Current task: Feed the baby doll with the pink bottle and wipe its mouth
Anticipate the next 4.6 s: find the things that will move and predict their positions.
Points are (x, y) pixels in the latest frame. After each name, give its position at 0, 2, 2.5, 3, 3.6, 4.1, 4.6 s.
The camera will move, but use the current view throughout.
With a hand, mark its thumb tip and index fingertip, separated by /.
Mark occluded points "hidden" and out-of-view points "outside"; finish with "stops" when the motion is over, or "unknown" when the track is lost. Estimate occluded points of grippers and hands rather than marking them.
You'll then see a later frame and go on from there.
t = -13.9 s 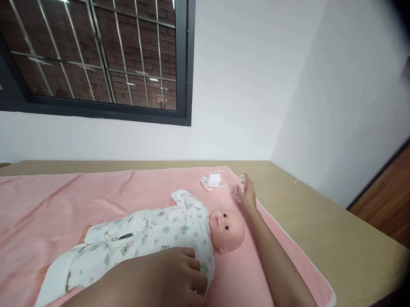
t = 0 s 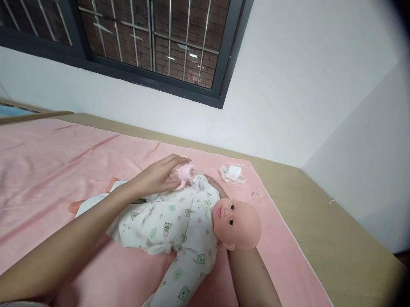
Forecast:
baby doll in white pajamas: hidden hidden hidden (183, 225) (175, 220) stops
pink baby bottle: (183, 174) (158, 167) stops
white wipe: (234, 172) (234, 172) (234, 172) (234, 172) (234, 172) (240, 175) (249, 183)

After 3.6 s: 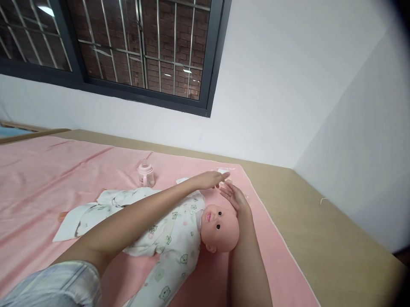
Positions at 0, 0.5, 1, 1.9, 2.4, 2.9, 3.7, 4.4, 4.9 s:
white wipe: (224, 172) (226, 179) (229, 184) (201, 182) (199, 199) (201, 219) (200, 220) (202, 212) (204, 210)
left hand: (231, 174)/(225, 186) (194, 158)/(204, 171) (200, 178)/(204, 174) (204, 183)/(206, 180) (204, 197)/(197, 198) (203, 216)/(194, 214) (197, 215)/(194, 214) (199, 210)/(195, 209) (202, 208)/(205, 213)
right hand: (228, 184)/(226, 182) (235, 181)/(233, 179) (230, 178)/(234, 176) (204, 179)/(205, 165) (227, 175)/(227, 172) (223, 188)/(223, 188) stops

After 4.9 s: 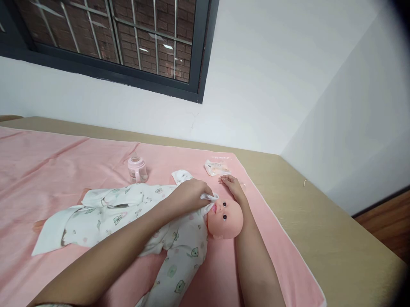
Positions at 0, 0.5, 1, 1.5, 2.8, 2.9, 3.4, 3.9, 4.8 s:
left hand: (206, 201)/(209, 205) (202, 199)/(215, 203) (204, 202)/(217, 205) (205, 199)/(215, 202) (198, 203)/(212, 209) (200, 204)/(212, 209) (202, 202)/(212, 205) (199, 197)/(214, 203) (201, 199)/(220, 208)

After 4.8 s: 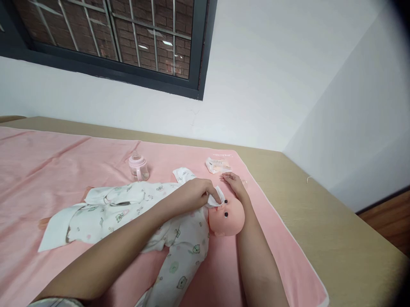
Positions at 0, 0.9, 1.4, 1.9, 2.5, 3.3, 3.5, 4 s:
pink baby bottle: (139, 167) (139, 167) (139, 167) (139, 167) (136, 166) (139, 168) (140, 167) (164, 148)
clear bottle cap: (245, 182) (245, 182) (245, 182) (245, 182) (244, 181) (243, 180) (244, 180) (246, 170)
white wipe: (216, 197) (202, 179) (205, 170) (234, 164) (219, 164) stops
left hand: (202, 196)/(221, 205) (189, 178)/(203, 178) (186, 164)/(191, 158) (136, 153)/(130, 145) (133, 171)/(134, 154) (138, 172)/(141, 163) (138, 168)/(141, 159) (165, 155)/(161, 131)
right hand: (223, 175)/(223, 175) (230, 164)/(225, 167) (213, 171)/(204, 169) (236, 165)/(234, 159) (223, 166)/(224, 159) (239, 182)/(243, 175) (238, 183)/(247, 176) (240, 166)/(246, 165)

